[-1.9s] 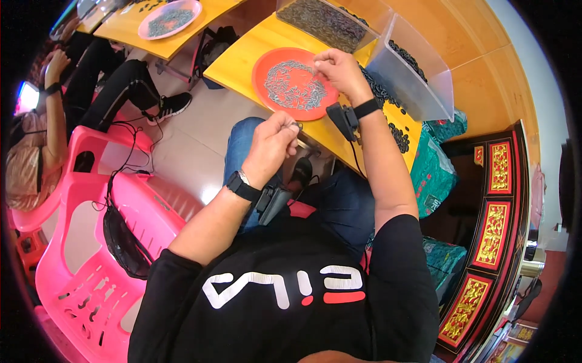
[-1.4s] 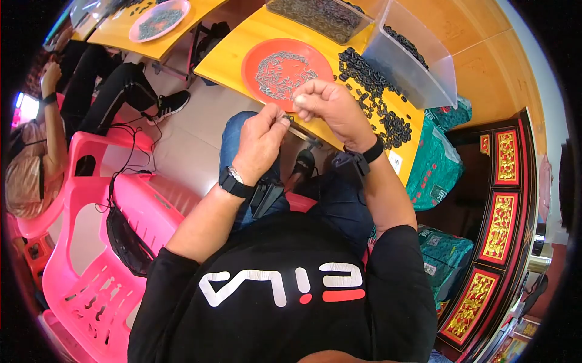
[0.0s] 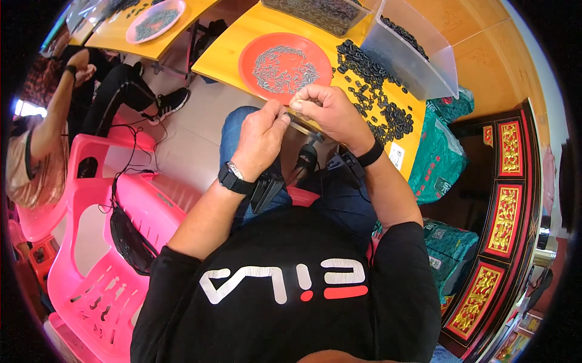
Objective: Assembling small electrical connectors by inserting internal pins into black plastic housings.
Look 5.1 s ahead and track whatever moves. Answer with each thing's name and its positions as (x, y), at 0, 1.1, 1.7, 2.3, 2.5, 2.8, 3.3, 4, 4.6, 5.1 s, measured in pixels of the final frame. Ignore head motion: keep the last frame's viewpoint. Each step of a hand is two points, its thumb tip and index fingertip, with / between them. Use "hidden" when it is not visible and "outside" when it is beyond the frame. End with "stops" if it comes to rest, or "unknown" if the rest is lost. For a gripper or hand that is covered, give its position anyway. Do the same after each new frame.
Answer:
black oval plastic housing: hidden hidden hidden hidden hidden hidden hidden (342, 78) (341, 77) (321, 97)
right hand: (294, 107)/(293, 111) (291, 116)/(286, 114) (304, 105)/(297, 101) (347, 70)/(342, 62) (347, 70)/(343, 63) (350, 66)/(347, 62) (355, 70)/(356, 66) (349, 76)/(346, 73) (346, 78)/(339, 72) (330, 96)/(320, 90)

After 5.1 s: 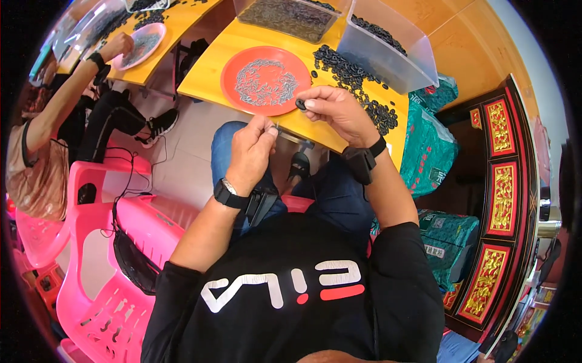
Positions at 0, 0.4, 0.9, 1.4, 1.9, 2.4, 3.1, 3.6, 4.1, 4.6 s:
small black plastic insert: (276, 129) (280, 130) (281, 130) (278, 129) (276, 130) (279, 130) (282, 134) (283, 135) (283, 137) (285, 140)
black oval plastic housing: (301, 104) (290, 115) (285, 120) (281, 123) (279, 125) (282, 124) (286, 128) (286, 129) (285, 131) (285, 134)
left hand: (273, 131)/(272, 136) (277, 134)/(274, 138) (277, 134)/(274, 139) (276, 134)/(273, 138) (274, 132)/(273, 140) (276, 130)/(276, 136) (280, 134)/(279, 138) (281, 137)/(279, 126) (280, 134)/(282, 135) (279, 135)/(280, 140)
right hand: (309, 102)/(300, 98) (297, 113)/(289, 108) (292, 118)/(286, 115) (288, 122)/(283, 118) (283, 132)/(279, 121) (285, 135)/(283, 118) (289, 138)/(287, 123) (293, 140)/(285, 124) (291, 142)/(282, 126) (292, 143)/(284, 131)

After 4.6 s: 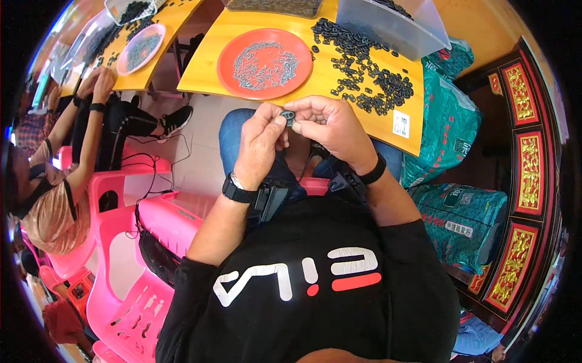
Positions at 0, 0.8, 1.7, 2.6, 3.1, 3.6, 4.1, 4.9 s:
black oval plastic housing: (287, 115) (292, 115) (288, 118) (291, 119) (290, 119) (291, 120) (290, 121) (301, 87)
left hand: (282, 118)/(285, 122) (291, 125)/(286, 119) (289, 126)/(283, 118) (284, 120)/(290, 133) (279, 119)/(284, 135) (281, 120)/(287, 135) (279, 121)/(285, 138) (284, 121)/(288, 135)
right hand: (296, 124)/(286, 112) (300, 122)/(290, 110) (300, 124)/(288, 111) (300, 123)/(291, 115) (297, 130)/(288, 114) (299, 131)/(291, 117) (297, 130)/(290, 116) (306, 84)/(304, 77)

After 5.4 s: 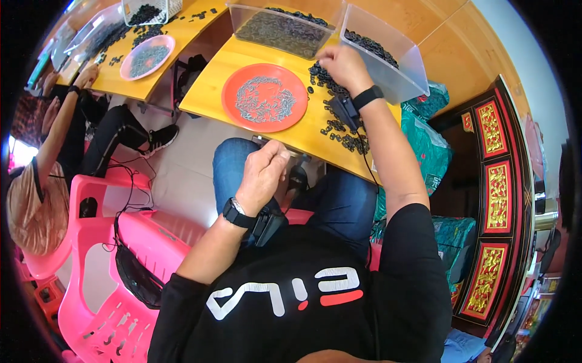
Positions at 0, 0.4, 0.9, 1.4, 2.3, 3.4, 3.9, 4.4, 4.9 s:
small black plastic insert: hidden hidden (316, 95) (314, 100) (287, 151) (273, 140) (279, 141) stops
left hand: (285, 154)/(284, 164) (286, 156)/(285, 165) (285, 154)/(284, 164) (280, 151)/(281, 157) (283, 154)/(282, 160) (269, 140)/(271, 147) (274, 142)/(275, 150) stops
right hand: (322, 63)/(321, 58) (309, 100)/(311, 94) (321, 98)/(325, 99) (317, 104)/(320, 108) (294, 149)/(290, 145) (289, 106)/(288, 105) (277, 87)/(278, 85) (273, 87)/(275, 86) (277, 87)/(280, 84)

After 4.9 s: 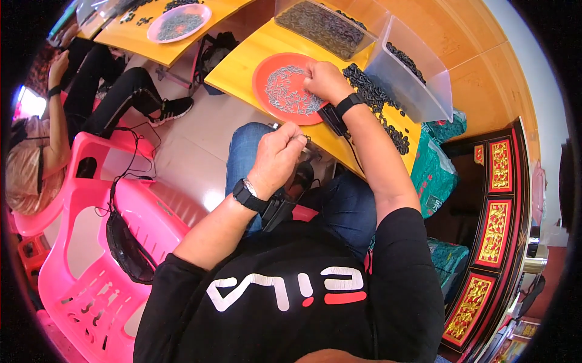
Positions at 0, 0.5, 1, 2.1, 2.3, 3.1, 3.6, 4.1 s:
right hand: (307, 80)/(311, 78) (299, 80)/(299, 81) (301, 76)/(304, 77) (294, 84)/(294, 82) (298, 75)/(297, 70) (311, 136)/(308, 133) stops

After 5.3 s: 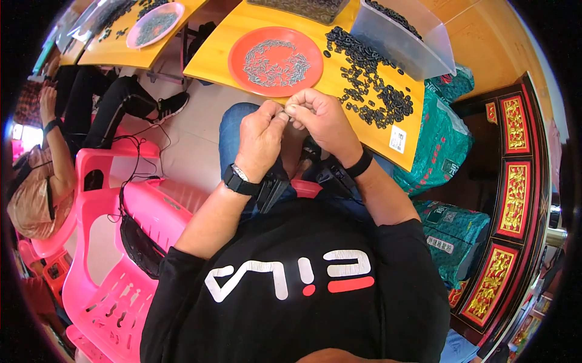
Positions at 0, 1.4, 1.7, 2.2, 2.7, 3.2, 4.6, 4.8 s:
right hand: (288, 109)/(287, 110) (301, 105)/(292, 103) (349, 95)/(344, 90) (380, 101)/(380, 98) (360, 82)/(360, 78) (364, 84)/(361, 81) (353, 63)/(354, 64) (329, 53)/(331, 50)

